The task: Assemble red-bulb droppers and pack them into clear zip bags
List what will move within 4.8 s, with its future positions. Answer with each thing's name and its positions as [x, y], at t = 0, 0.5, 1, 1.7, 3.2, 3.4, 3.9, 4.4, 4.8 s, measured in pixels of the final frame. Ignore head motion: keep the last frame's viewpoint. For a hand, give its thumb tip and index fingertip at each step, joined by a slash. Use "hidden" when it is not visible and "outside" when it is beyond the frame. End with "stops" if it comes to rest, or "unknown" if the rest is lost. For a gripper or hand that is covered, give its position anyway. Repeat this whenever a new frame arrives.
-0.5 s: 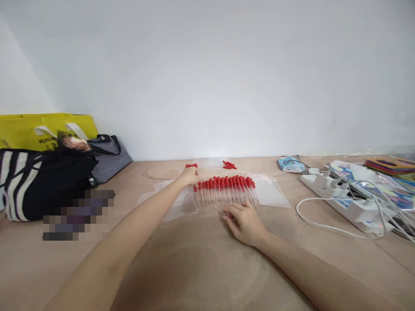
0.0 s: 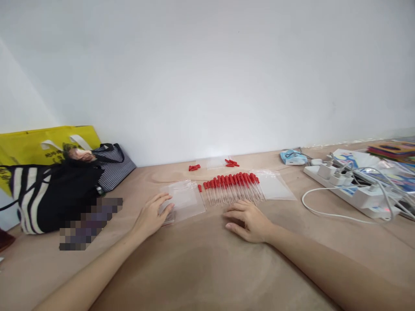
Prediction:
clear zip bag: [184, 197] [186, 193] [182, 179] [217, 221] [207, 227] [206, 227] [206, 227] [219, 224] [214, 224]
red-bulb dropper: [202, 196] [202, 196] [202, 196] [202, 196] [202, 196] [204, 191] [210, 179] [243, 205] [232, 211]
left hand: [172, 203]/[172, 198] [186, 185]/[183, 185] [182, 169]/[176, 176] [204, 217]/[207, 205] [208, 251]/[214, 219] [207, 252]/[213, 219] [205, 249]/[211, 224] [216, 242]/[221, 220] [204, 245]/[213, 223]
right hand: [228, 227]/[223, 219] [228, 227]/[224, 221] [228, 225]/[224, 220] [237, 216]/[233, 215] [207, 193]/[206, 192] [198, 189]/[196, 183] [210, 177]/[206, 171] [251, 191]/[251, 190] [243, 204]/[245, 202]

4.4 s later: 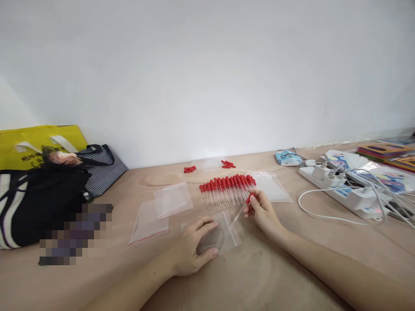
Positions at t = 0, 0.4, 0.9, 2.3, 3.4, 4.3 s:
red-bulb dropper: [241, 211] [230, 218] [218, 239] stops
red-bulb dropper: hidden hidden hidden [250, 206] [217, 230] [218, 235]
left hand: [215, 251]/[219, 227] [202, 254]/[210, 231] [209, 251]/[218, 229] [202, 252]/[212, 236] stops
right hand: [249, 196]/[248, 194] [242, 209]/[243, 207] [232, 231]/[235, 236] [260, 187]/[261, 193] [236, 215]/[234, 220] [254, 165]/[256, 171]

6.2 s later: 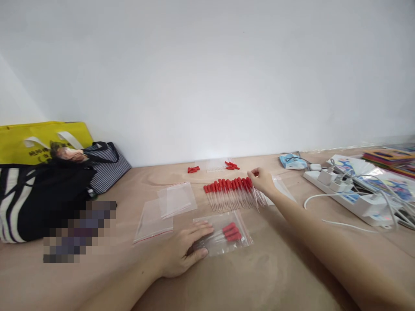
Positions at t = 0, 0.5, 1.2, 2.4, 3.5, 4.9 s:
red-bulb dropper: [253, 187] [258, 210] [229, 230] [223, 232] stops
red-bulb dropper: hidden hidden hidden hidden [261, 205] [222, 227]
right hand: [250, 173]/[251, 176] [268, 192]/[268, 195] [237, 220]/[235, 224] [244, 209]/[246, 212] [270, 190]/[270, 190] [236, 217]/[235, 223]

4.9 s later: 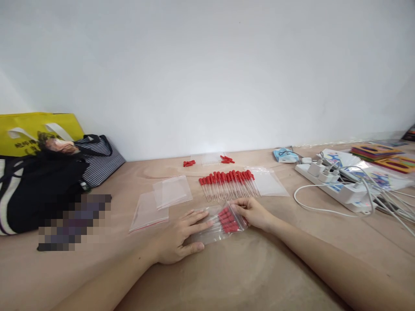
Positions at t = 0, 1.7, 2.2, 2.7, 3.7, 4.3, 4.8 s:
clear zip bag: [217, 221] [183, 188] stops
clear zip bag: [149, 210] [149, 210] [154, 205] [169, 212] [215, 232] [216, 231] [217, 226]
left hand: [203, 246]/[214, 223] [184, 177]/[178, 175] [167, 188]/[163, 184] unknown
right hand: [229, 206]/[229, 213] [237, 212]/[238, 211] [238, 213]/[237, 212] [238, 214]/[237, 212] [239, 255]/[226, 237] [242, 255]/[226, 238] [247, 172]/[249, 171]

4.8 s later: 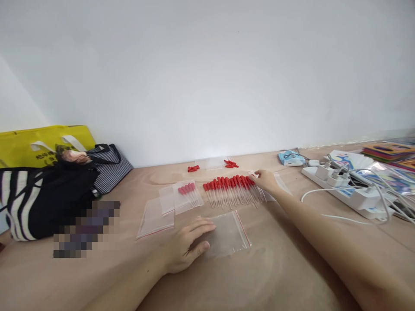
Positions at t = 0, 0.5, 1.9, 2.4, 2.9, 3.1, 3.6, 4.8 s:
red-bulb dropper: [257, 187] [262, 186] [225, 239] stops
red-bulb dropper: hidden hidden hidden hidden [253, 184] [258, 178] [248, 208] [221, 232]
right hand: [251, 176]/[253, 175] [260, 169]/[260, 173] [238, 231]/[237, 233] [251, 178]/[248, 177] [248, 173]/[247, 174] [260, 166]/[259, 166] [259, 196]/[260, 197] [254, 183]/[253, 185]

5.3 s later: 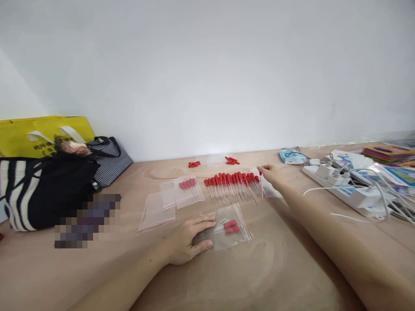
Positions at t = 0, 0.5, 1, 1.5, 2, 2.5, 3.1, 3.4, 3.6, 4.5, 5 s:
red-bulb dropper: [262, 183] [251, 201] [225, 220] [221, 223] stops
red-bulb dropper: hidden hidden hidden [260, 187] [263, 185] [246, 201] [228, 216] [221, 217] stops
red-bulb dropper: hidden hidden hidden hidden hidden hidden hidden hidden hidden [255, 183] [252, 207]
left hand: [211, 244]/[219, 225] [209, 242]/[218, 222] [210, 242]/[219, 218] [209, 242]/[220, 225] [209, 243]/[219, 224] [208, 241]/[207, 233] [210, 241]/[218, 220] [210, 242]/[219, 219] [210, 241]/[220, 220] [209, 242]/[218, 220] [210, 243]/[216, 220]
right hand: [258, 167]/[260, 172] [259, 187]/[260, 189] [236, 214]/[236, 214] [259, 179]/[258, 180] [260, 174]/[260, 174] [254, 190]/[258, 190] [233, 214]/[235, 211] [230, 209]/[231, 211] [235, 210]/[229, 216] [251, 172]/[251, 172] [260, 190]/[263, 189]

